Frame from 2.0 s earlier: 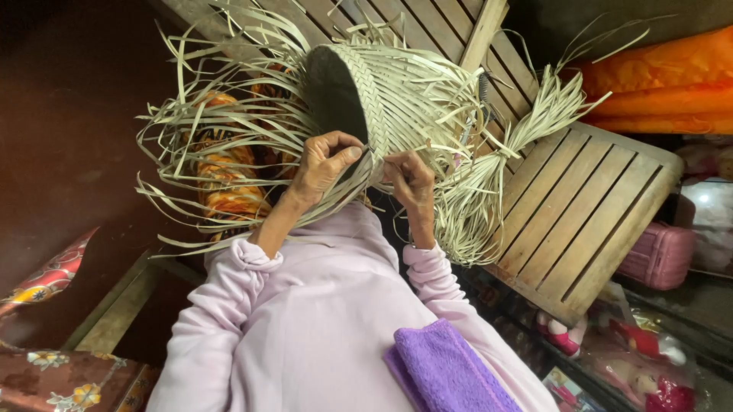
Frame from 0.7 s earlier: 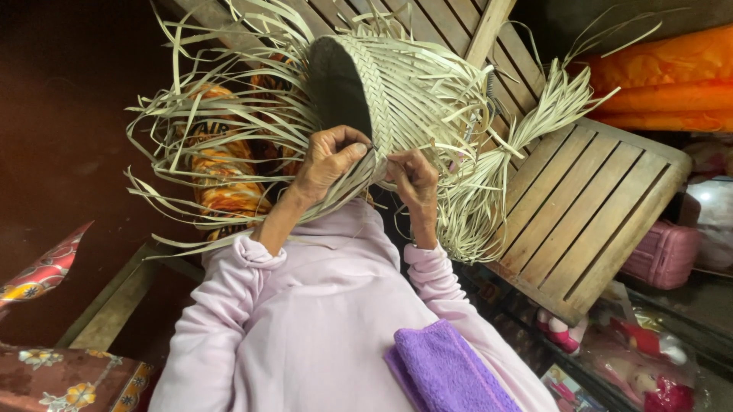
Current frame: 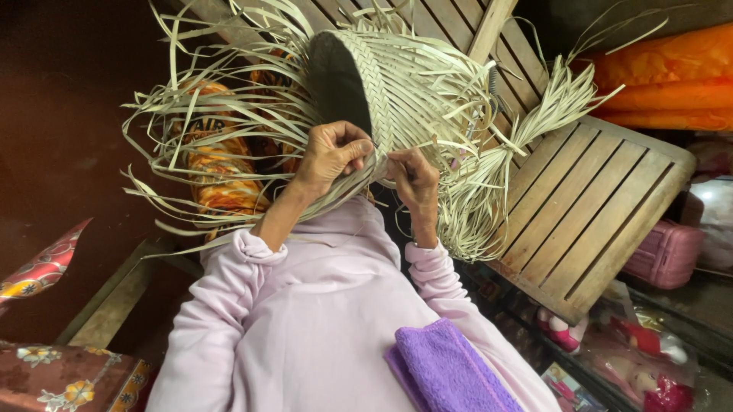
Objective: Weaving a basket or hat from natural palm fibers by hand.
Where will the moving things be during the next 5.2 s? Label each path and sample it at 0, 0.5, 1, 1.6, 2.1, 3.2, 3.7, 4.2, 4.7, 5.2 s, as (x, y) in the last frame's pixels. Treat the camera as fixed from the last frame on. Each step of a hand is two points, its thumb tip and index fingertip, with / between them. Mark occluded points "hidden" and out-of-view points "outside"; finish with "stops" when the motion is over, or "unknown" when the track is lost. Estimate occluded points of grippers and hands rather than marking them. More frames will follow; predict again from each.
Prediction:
left hand: (373, 143)/(369, 141) (374, 143)/(370, 140) (375, 145)/(370, 143) (383, 142)/(366, 136) (370, 152)/(362, 157) (375, 144)/(369, 150) (358, 196)/(378, 165) (352, 203)/(369, 210) (364, 199)/(371, 195) (367, 187)/(372, 189)
right hand: (390, 158)/(388, 153) (391, 161)/(388, 156) (390, 163)/(388, 158) (391, 164)/(381, 154) (392, 176)/(378, 158) (477, 202)/(482, 184) (394, 163)/(398, 163) (388, 161)/(393, 164) stops

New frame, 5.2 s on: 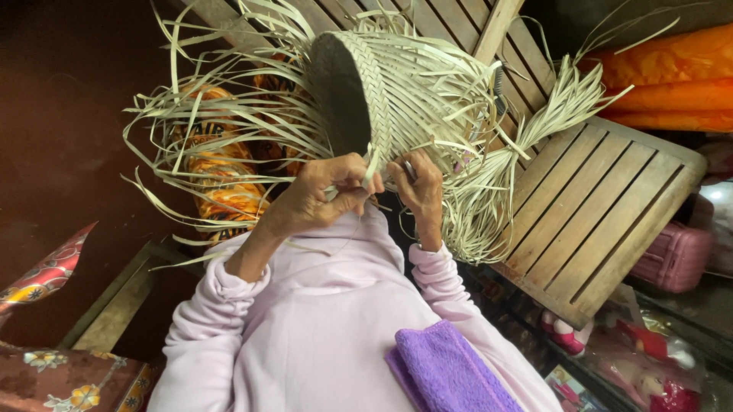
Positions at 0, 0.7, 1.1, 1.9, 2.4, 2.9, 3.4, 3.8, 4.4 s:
thin metal weaving tool: (410, 172) (410, 168) (407, 167) hidden hidden hidden hidden hidden (450, 226)
left hand: (372, 192)/(377, 194) (337, 169)/(321, 108) (388, 157)/(375, 161) (385, 140)/(378, 142) (387, 141)/(379, 146) (382, 134)/(375, 140) (378, 131)/(374, 138) (390, 163)/(378, 155) (377, 136)/(372, 155)
right hand: (390, 161)/(397, 165) (392, 160)/(398, 165) (392, 156)/(396, 161) (430, 201)/(435, 206) (422, 176)/(421, 173) (402, 168)/(407, 172) (422, 196)/(428, 203) (432, 231)/(436, 234) (406, 176)/(404, 174)

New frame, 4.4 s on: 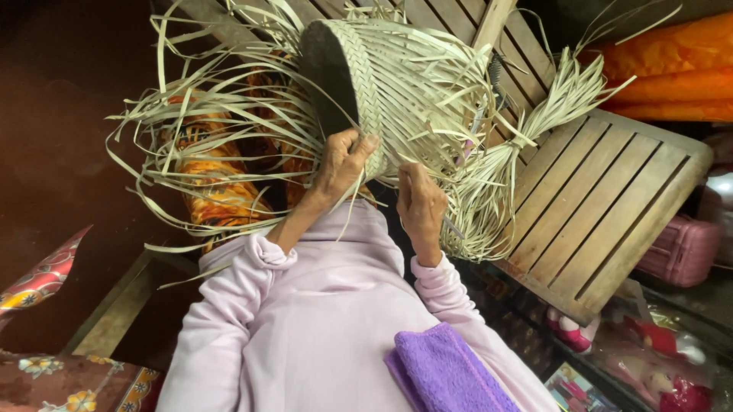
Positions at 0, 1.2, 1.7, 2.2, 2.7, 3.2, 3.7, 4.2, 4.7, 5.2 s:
left hand: (373, 136)/(368, 155) (370, 138)/(363, 160) (350, 122)/(345, 110) (56, 121)/(2, 42) (363, 153)/(356, 160) (362, 148)/(365, 144) (363, 142)/(366, 141) (364, 142)/(365, 145) (365, 143)/(369, 139) (368, 139)/(371, 135)
right hand: (404, 175)/(402, 173) (398, 169)/(395, 169) (390, 159)/(392, 158) (388, 162)/(390, 162) (391, 160)/(391, 158) stops

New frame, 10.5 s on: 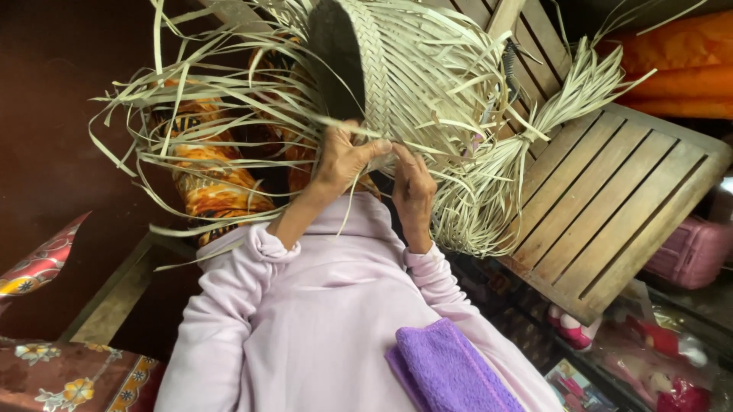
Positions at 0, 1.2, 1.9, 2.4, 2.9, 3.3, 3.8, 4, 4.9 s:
partly woven palm basket: (377, 76) (368, 73) (371, 71) (372, 87) (372, 87) (366, 82) (366, 82) (365, 81) (364, 96)
thin metal weaving tool: hidden (463, 284) (473, 297) (466, 233) (451, 225) (442, 218) (431, 209) (432, 208) (431, 215)
left hand: (395, 140)/(370, 143) (378, 126)/(369, 127) (376, 122)/(365, 132) (369, 112)/(371, 132) (372, 120)/(373, 140) (367, 118)/(366, 142) (364, 123)/(362, 147) (363, 135)/(359, 149) (345, 183)/(348, 176)
right hand: (398, 162)/(391, 144) (444, 235)/(436, 212) (501, 253)/(512, 238) (423, 181)/(402, 162) (408, 173)/(386, 152) (393, 163)/(376, 144) (381, 152)/(377, 144) stops

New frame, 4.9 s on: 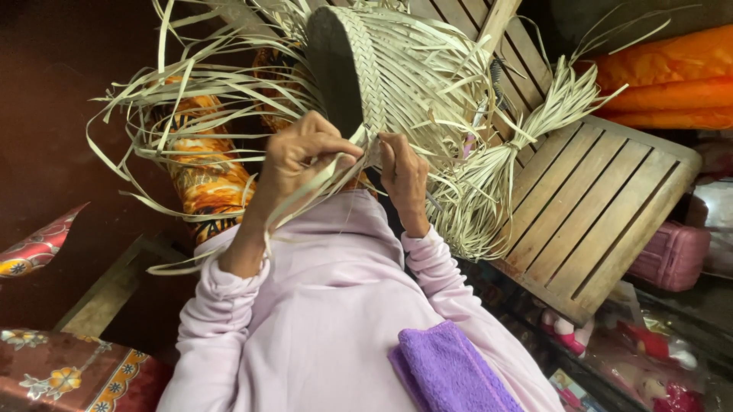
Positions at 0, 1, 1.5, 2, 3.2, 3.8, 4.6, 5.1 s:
partly woven palm basket: (373, 82) (371, 81) (370, 81) (372, 81) (371, 81) (372, 83) (380, 96) (385, 101)
left hand: (357, 158)/(359, 150) (354, 133)/(356, 136) (363, 135)/(365, 134) (356, 134)/(359, 132) (361, 121)/(359, 129) (368, 136)/(356, 140) (381, 148)/(371, 156) (386, 155)/(376, 162)
right hand: (385, 145)/(381, 138) (381, 146)/(377, 139) (380, 143)/(377, 139) (382, 143)/(380, 136) (385, 151)/(378, 142) (398, 171)/(379, 151) (420, 199)/(403, 175) (434, 220)/(420, 196)

